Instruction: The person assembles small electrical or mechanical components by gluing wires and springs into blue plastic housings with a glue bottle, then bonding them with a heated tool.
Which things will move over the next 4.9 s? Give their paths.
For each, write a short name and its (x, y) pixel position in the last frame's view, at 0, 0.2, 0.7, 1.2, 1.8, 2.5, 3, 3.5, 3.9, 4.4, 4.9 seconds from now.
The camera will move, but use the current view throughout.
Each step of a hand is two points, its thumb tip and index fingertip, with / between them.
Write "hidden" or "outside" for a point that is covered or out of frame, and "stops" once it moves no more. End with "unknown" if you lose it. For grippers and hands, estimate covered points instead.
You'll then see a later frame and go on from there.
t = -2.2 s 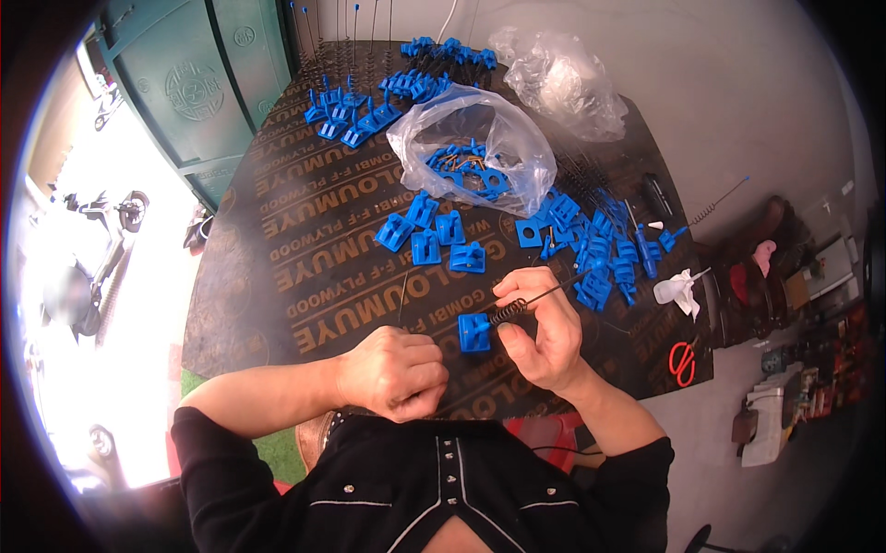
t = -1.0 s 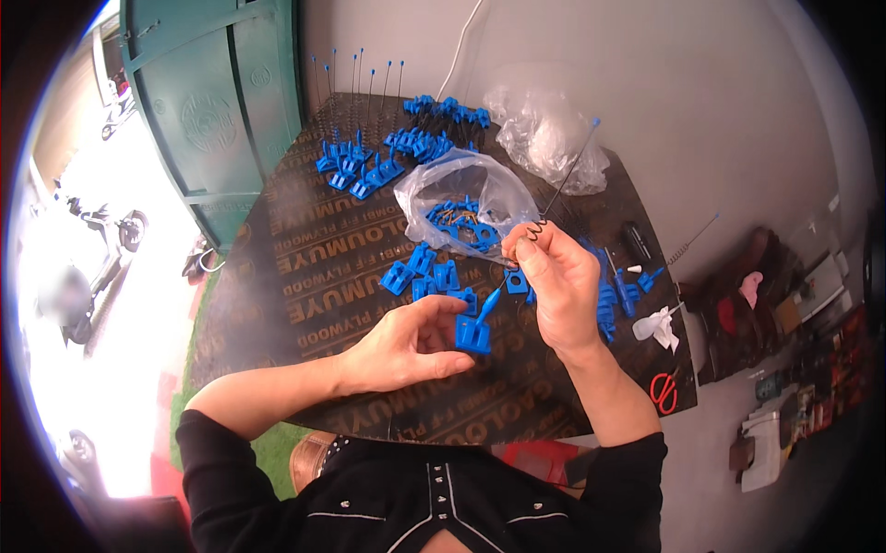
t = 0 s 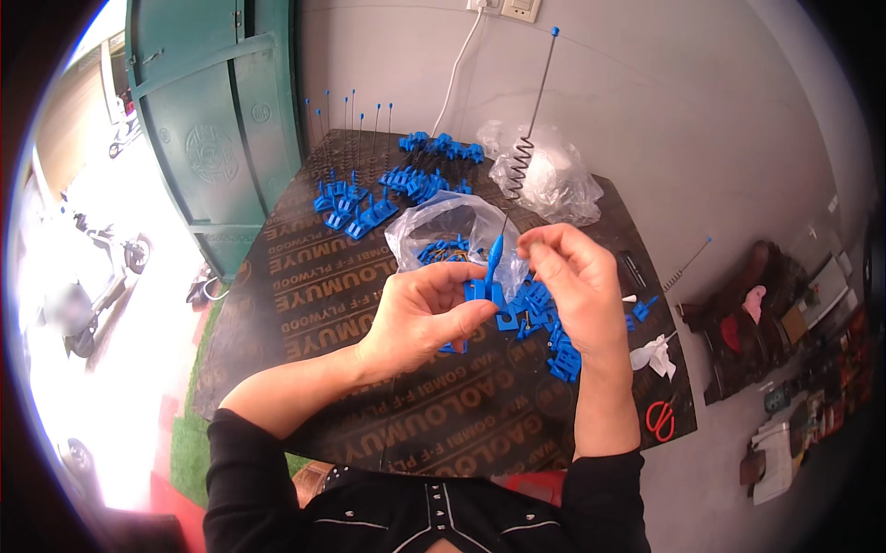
blue housing with spring antenna: (489, 279) (484, 276) (483, 280) (483, 281) (484, 283) (482, 282) (483, 280) (479, 278) (482, 277) (481, 298) (487, 303)
left hand: (489, 307)/(489, 275) (482, 306)/(482, 276) (485, 314)/(482, 280) (485, 317)/(478, 283) (485, 318)/(478, 282) (486, 317)/(477, 281) (486, 321)/(464, 277) (480, 318)/(462, 267) (479, 316)/(458, 263) (459, 292)/(466, 281) (464, 299)/(473, 295)
right hand: (537, 243)/(526, 239) (509, 265)/(501, 260) (500, 269)/(492, 263) (499, 273)/(492, 268) (496, 273)/(492, 271) (498, 274)/(491, 270) (537, 243)/(521, 227) (560, 234)/(544, 232) (570, 232)/(549, 227) (544, 248)/(534, 242) (529, 253)/(525, 250)

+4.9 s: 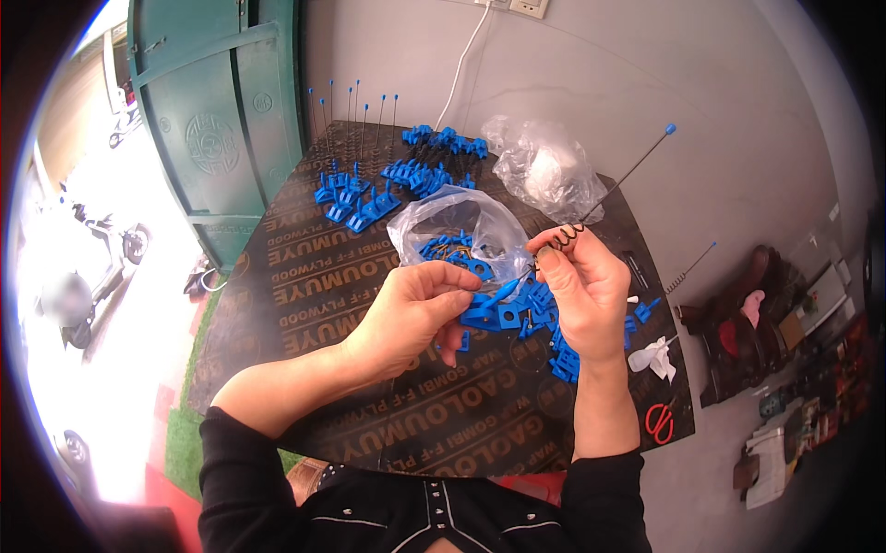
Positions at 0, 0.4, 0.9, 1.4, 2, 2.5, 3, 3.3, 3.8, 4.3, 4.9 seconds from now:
blue housing with spring antenna: (493, 301) (449, 304) (343, 290) (315, 266) (321, 263) (322, 265) (324, 265) (328, 264) (312, 239) (305, 206) (302, 206)
left hand: (470, 297)/(478, 292) (431, 301)/(439, 297) (327, 288)/(337, 285) (312, 262)/(320, 260) (327, 281)/(322, 260) (328, 283)/(321, 266) (330, 284)/(321, 266) (330, 283)/(321, 266) (314, 257)/(306, 247) (305, 219)/(298, 209) (298, 221)/(290, 213)
right hand: (539, 252)/(534, 248) (526, 257)/(522, 233) (381, 230)/(388, 214) (320, 191)/(326, 200) (323, 196)/(328, 206) (314, 207)/(322, 216) (332, 245)/(333, 240) (336, 248)/(339, 244) (413, 313)/(406, 307) (504, 336)/(498, 334) (521, 333)/(514, 333)

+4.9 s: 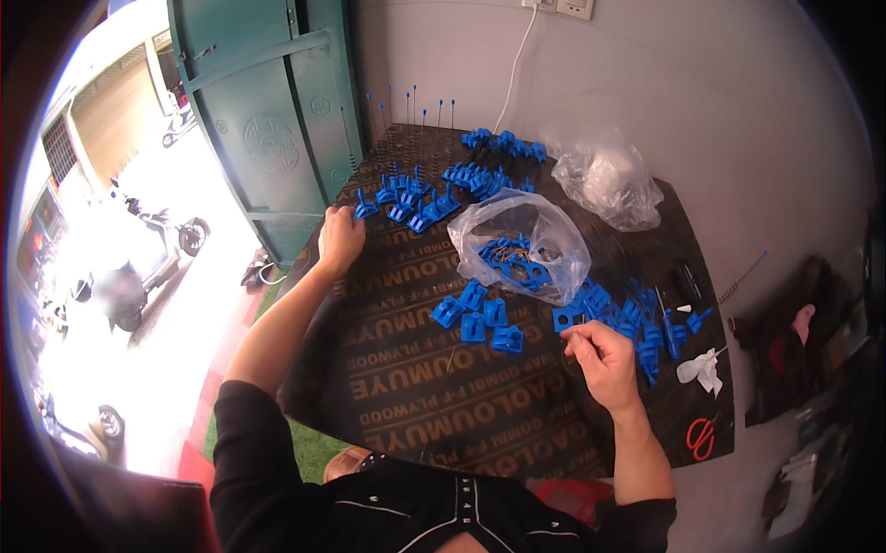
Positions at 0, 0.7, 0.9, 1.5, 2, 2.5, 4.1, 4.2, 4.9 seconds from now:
clear plastic bag of blue parts: (521, 246) (524, 246) (527, 244) (544, 250) stops
left hand: (360, 219)/(352, 212) (478, 236)/(460, 211) (482, 237)/(475, 225) (489, 240)/(493, 215) (466, 252)/(459, 245) (390, 263)/(387, 266) (397, 194)/(391, 191) (401, 193)/(394, 191) (397, 199)/(388, 200)

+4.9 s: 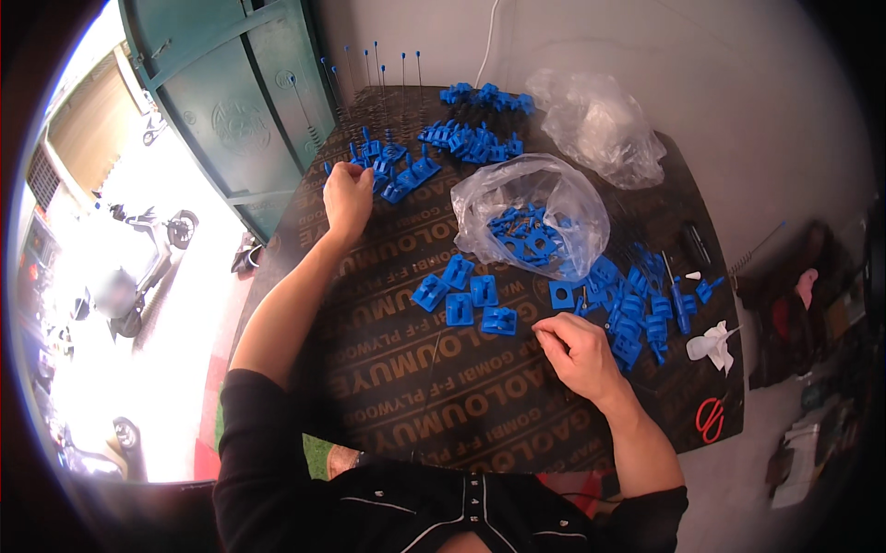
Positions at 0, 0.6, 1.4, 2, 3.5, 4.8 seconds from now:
blue plastic housing: (429, 292) (429, 292) (429, 292) (429, 292) (399, 267) (414, 227)
left hand: (369, 169)/(359, 170) (393, 168)/(388, 167) (384, 179)/(380, 172) (405, 227)/(408, 222) (393, 246)/(390, 244) (425, 306)/(393, 257)

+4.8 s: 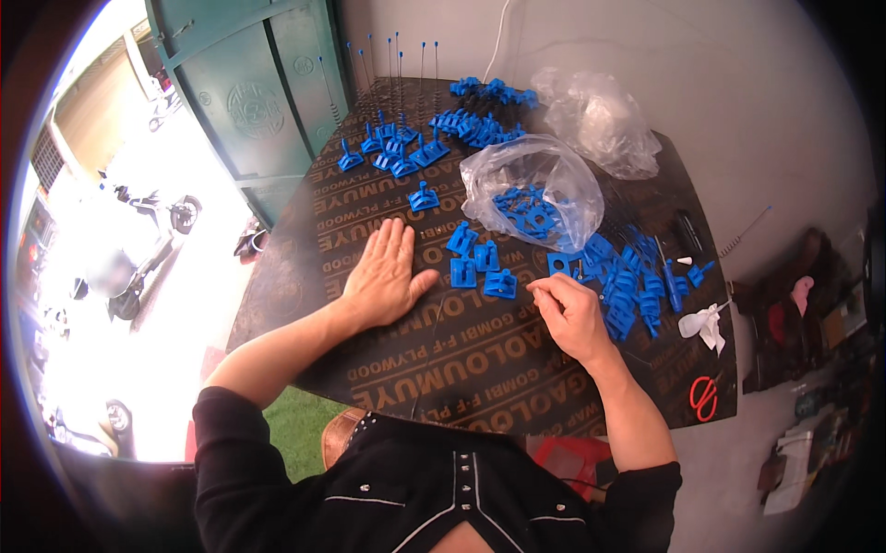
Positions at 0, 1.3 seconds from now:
left hand: (431, 273)/(402, 228) (592, 353)/(597, 308)
right hand: (540, 293)/(536, 288) (627, 364)/(632, 343)

